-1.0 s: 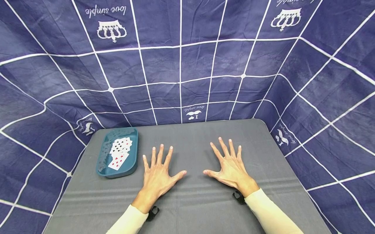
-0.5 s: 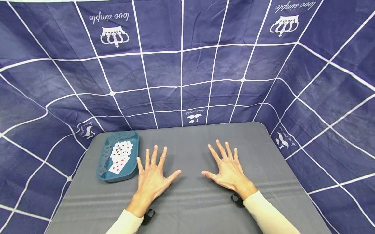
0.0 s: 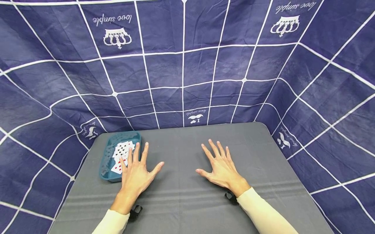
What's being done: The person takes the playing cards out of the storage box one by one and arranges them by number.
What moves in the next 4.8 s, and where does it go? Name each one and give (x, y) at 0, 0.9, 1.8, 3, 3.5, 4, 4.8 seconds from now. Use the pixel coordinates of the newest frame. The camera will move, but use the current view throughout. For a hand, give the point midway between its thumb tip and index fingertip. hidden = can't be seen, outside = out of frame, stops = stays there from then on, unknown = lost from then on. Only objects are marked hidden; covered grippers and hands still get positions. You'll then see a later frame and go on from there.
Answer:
teal plastic storage box: (120, 156) (120, 156) (126, 158) (145, 163) (154, 164) (164, 163) (180, 164)
eight of spades card: (121, 151) (121, 151) (124, 153) (142, 158) (150, 158) (160, 157) (172, 157)
left hand: (151, 155) (108, 161) (105, 171) (128, 175) (141, 174) (153, 173) (169, 174)

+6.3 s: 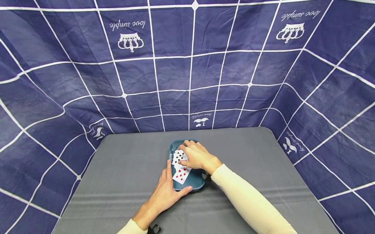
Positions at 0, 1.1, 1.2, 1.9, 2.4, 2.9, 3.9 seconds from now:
eight of spades card: (179, 158) (179, 159) (179, 159) (181, 157) (184, 157) (190, 150) (208, 142)
right hand: (176, 157) (175, 161) (175, 161) (176, 160) (178, 159) (185, 152) (207, 148)

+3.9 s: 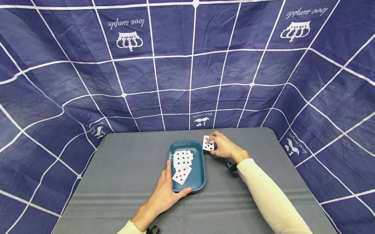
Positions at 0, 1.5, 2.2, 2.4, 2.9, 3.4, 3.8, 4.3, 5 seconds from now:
eight of spades card: (209, 143) (216, 149) (216, 153) (217, 155) (216, 168) (217, 180) (217, 180) (216, 185) (216, 185)
right hand: (207, 149) (215, 154) (215, 158) (216, 161) (216, 175) (217, 186) (217, 188) (212, 180) (191, 160)

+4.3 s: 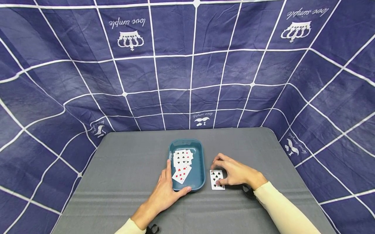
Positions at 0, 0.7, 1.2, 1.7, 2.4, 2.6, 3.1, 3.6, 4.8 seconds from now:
right hand: (212, 180) (191, 159) (179, 158) (177, 159) (176, 162) (176, 162) (176, 162) (176, 161) (178, 153)

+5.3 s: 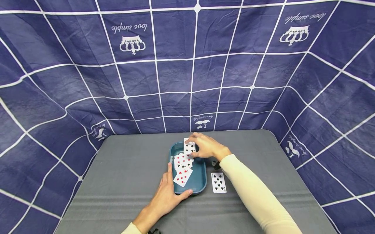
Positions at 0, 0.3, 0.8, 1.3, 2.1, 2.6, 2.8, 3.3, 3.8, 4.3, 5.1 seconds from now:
six of spades card: (189, 146) (195, 143) (200, 139) (205, 138) (210, 141) stops
right hand: (186, 150) (191, 147) (198, 143) (203, 141) (208, 145) (208, 146) (209, 145) (209, 146) (209, 146) (209, 146) (206, 143)

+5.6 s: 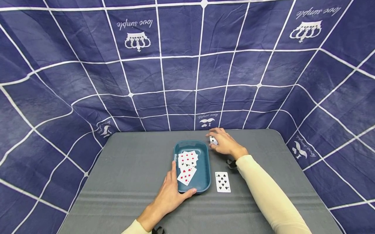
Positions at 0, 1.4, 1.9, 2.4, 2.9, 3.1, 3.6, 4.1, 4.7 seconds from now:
right hand: (206, 141) (190, 148) (184, 153) (183, 159) stops

